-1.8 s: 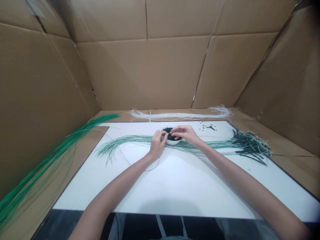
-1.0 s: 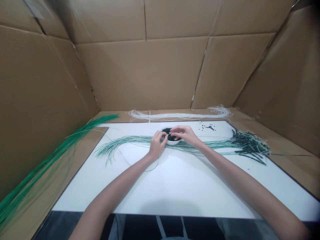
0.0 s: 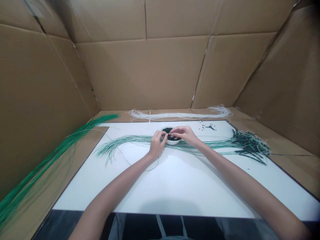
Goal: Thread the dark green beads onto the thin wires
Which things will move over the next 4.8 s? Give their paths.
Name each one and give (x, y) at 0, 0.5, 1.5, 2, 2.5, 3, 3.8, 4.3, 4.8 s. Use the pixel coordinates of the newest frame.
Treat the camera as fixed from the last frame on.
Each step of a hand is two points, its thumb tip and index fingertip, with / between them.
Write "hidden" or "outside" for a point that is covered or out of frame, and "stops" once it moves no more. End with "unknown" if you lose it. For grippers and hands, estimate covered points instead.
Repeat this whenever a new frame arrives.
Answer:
right hand: (173, 135)/(170, 133) (172, 135)/(170, 133) (173, 134)/(171, 131) (172, 135)/(171, 133) (172, 135)/(171, 133) (172, 136)/(170, 134) (172, 135)/(171, 136) (173, 139)/(171, 140) (172, 134)/(169, 135)

